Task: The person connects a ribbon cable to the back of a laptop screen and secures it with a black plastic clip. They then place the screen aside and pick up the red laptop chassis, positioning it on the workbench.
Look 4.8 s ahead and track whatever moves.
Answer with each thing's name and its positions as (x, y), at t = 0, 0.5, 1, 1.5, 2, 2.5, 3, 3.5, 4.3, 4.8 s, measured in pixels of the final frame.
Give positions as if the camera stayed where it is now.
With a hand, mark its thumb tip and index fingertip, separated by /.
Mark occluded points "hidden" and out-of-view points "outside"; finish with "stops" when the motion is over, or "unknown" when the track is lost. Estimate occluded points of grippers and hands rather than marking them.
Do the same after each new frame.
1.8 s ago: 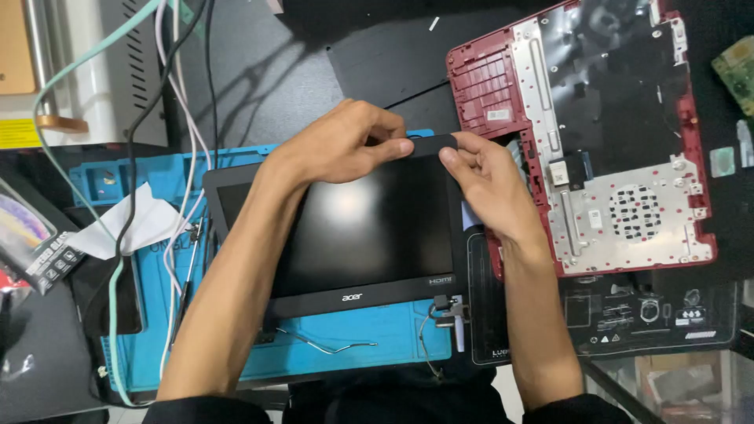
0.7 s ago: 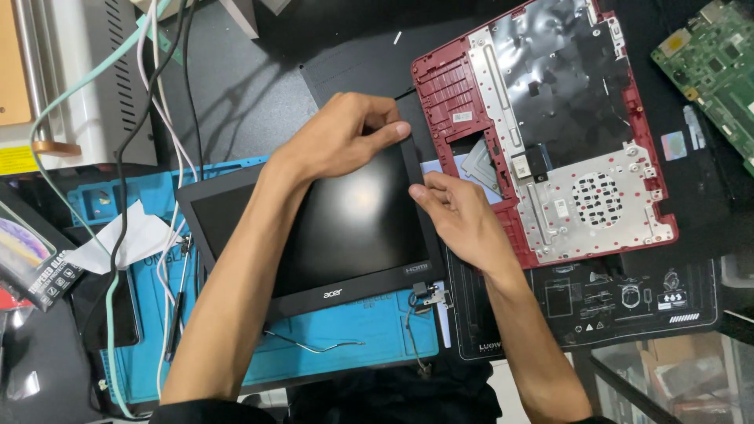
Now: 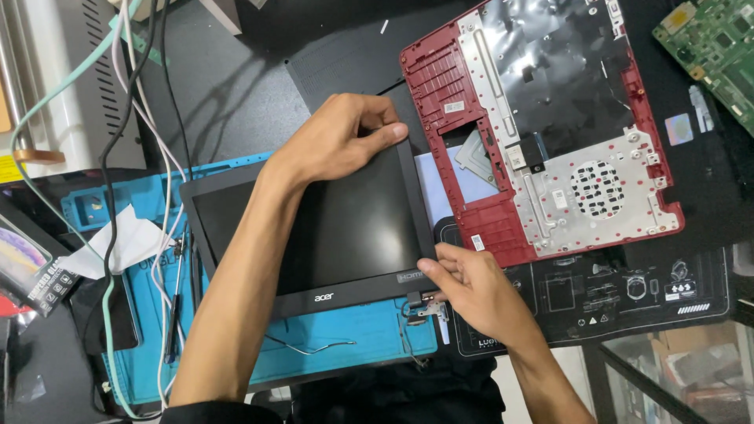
black Acer laptop screen assembly: (313, 236) (312, 236) (312, 236) (302, 248) (294, 253) (288, 262) (292, 263) (288, 264) stops
left hand: (403, 134)/(387, 141) (406, 129)/(389, 130) (400, 219)/(396, 196) (411, 348)/(412, 320) (397, 348)/(402, 323) (403, 342)/(405, 325) (400, 353)/(400, 336) (399, 358)/(380, 350) (387, 372)/(380, 342) (398, 355)/(397, 338)
right hand: (423, 263)/(445, 284) (427, 267)/(423, 291) (431, 273)/(429, 302) (440, 277)/(439, 314) (436, 294)/(443, 334) (463, 295)/(471, 313) (432, 314)/(427, 310) (426, 328)/(428, 305) (410, 336)/(413, 312) (414, 330)/(417, 318)

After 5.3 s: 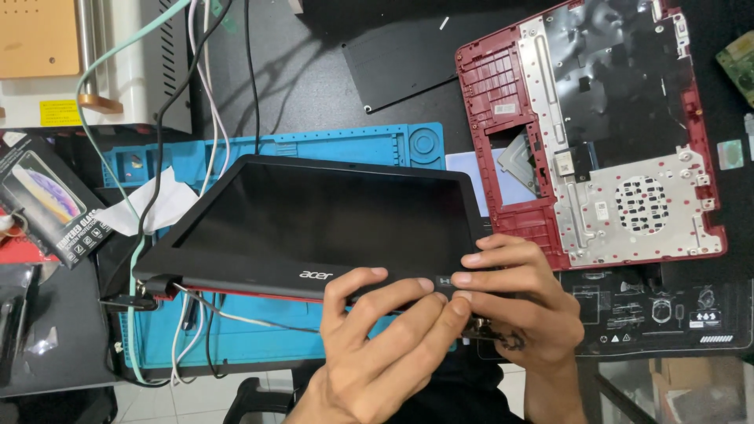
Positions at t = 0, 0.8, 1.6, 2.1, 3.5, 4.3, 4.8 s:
black Acer laptop screen assembly: (335, 225) (339, 223) (344, 211) (347, 211) stops
left hand: (453, 322)/(463, 297) (445, 328)/(460, 310) (451, 300)/(457, 294) (454, 295)/(471, 283) (452, 300)/(453, 310) (496, 318)/(492, 313) (480, 317)/(470, 327)
right hand: (454, 309)/(469, 292) (483, 291)/(491, 291) (480, 313)/(472, 282) (486, 303)/(484, 279) (484, 295)/(495, 277) (494, 316)/(503, 280) (499, 321)/(504, 282)

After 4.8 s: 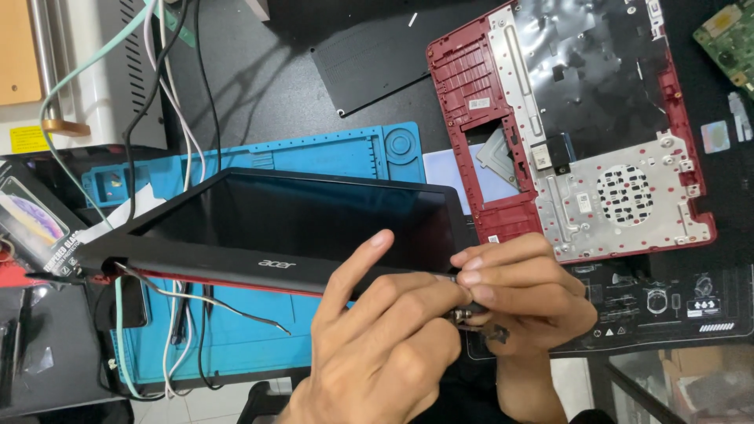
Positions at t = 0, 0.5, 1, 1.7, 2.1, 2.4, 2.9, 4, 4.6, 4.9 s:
black Acer laptop screen assembly: (311, 219) (317, 223) (312, 227) (310, 230) (305, 226) (301, 226) (303, 225) (339, 235) stops
left hand: (451, 325)/(436, 337) (453, 338)/(442, 347) (451, 332)/(432, 351) (368, 311)/(369, 291) (387, 305)/(387, 286) (387, 300)/(393, 279) (388, 296)/(393, 281) (411, 331)/(411, 321) (399, 362)/(405, 324) (394, 366)/(385, 318)
right hand: (474, 327)/(480, 285) (468, 316)/(479, 293) (463, 308)/(477, 307) (467, 312)/(476, 287) (420, 289)/(432, 272) (417, 282)/(429, 270) (444, 293)/(458, 268) (475, 312)/(467, 303) (442, 306)/(438, 285) (417, 308)/(411, 291)

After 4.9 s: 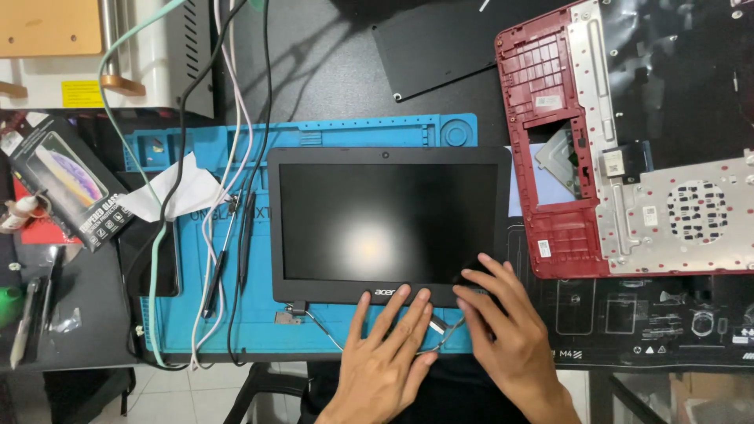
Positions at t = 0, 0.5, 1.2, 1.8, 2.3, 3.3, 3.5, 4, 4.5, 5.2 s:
black Acer laptop screen assembly: (386, 223) (397, 221) (398, 225) (397, 221) (398, 222) (402, 236) (407, 227) (398, 223) (398, 223) (386, 254)
left hand: (433, 355)/(427, 308) (420, 354)/(411, 300) (298, 333)/(290, 312) (301, 328)/(288, 312) (296, 333)/(284, 321) (294, 349)/(267, 355) (298, 346)/(280, 343) (298, 337)/(282, 330) (301, 334)/(284, 325) (275, 358)/(249, 343)
right hand: (462, 301)/(460, 284) (438, 318)/(435, 296) (351, 353)/(350, 323) (338, 328)/(324, 311) (343, 331)/(324, 312) (333, 336)/(320, 316) (343, 328)/(327, 307) (355, 323)/(334, 301) (360, 322)/(335, 300) (341, 353)/(317, 333)

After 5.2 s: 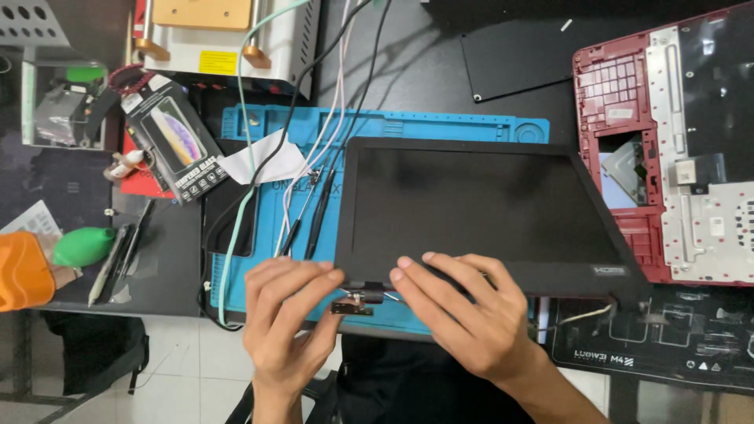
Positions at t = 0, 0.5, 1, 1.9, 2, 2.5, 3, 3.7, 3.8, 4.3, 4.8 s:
black Acer laptop screen assembly: (467, 208) (452, 206) (449, 194) (433, 190) (433, 187) (409, 187) (407, 185) (402, 182) (409, 183) (411, 180) (411, 177)
left hand: (342, 300)/(332, 274) (352, 278)/(329, 266) (358, 279)/(335, 289) (359, 257)/(316, 269) (369, 259)/(330, 244) (357, 242)/(323, 231) (345, 232)/(316, 238) (349, 235)/(340, 245) (355, 233)/(340, 245) (360, 240)/(349, 242) (378, 228)/(361, 243)
right hand: (416, 292)/(401, 268) (418, 281)/(406, 265) (420, 285)/(393, 253) (405, 252)/(385, 226) (408, 247)/(388, 220) (398, 236)/(385, 205) (365, 226)/(373, 204) (378, 228)/(379, 200) (408, 256)/(401, 213) (454, 233)/(431, 225) (440, 219)/(433, 219)

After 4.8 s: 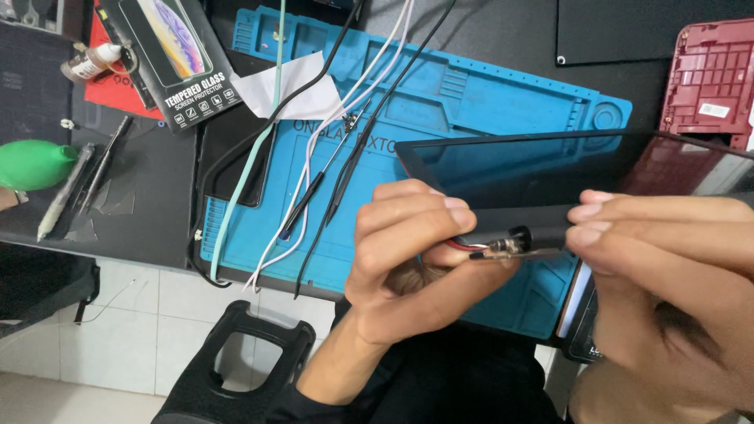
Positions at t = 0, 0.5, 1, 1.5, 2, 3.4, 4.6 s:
black Acer laptop screen assembly: (583, 175) (586, 177) (587, 177) (593, 176) (588, 178) (517, 191) (521, 195)
left hand: (514, 236)/(512, 264) (481, 241)/(474, 254) (499, 241)/(509, 262) (479, 232)/(461, 233) (494, 252)/(478, 271) (352, 262)/(364, 248) (341, 244)/(323, 209)
right hand: (583, 233)/(589, 237) (529, 255)/(588, 222) (545, 257)/(565, 214) (545, 268)/(568, 228) (518, 260)/(553, 231) (412, 288)/(401, 267) (425, 274)/(422, 233)

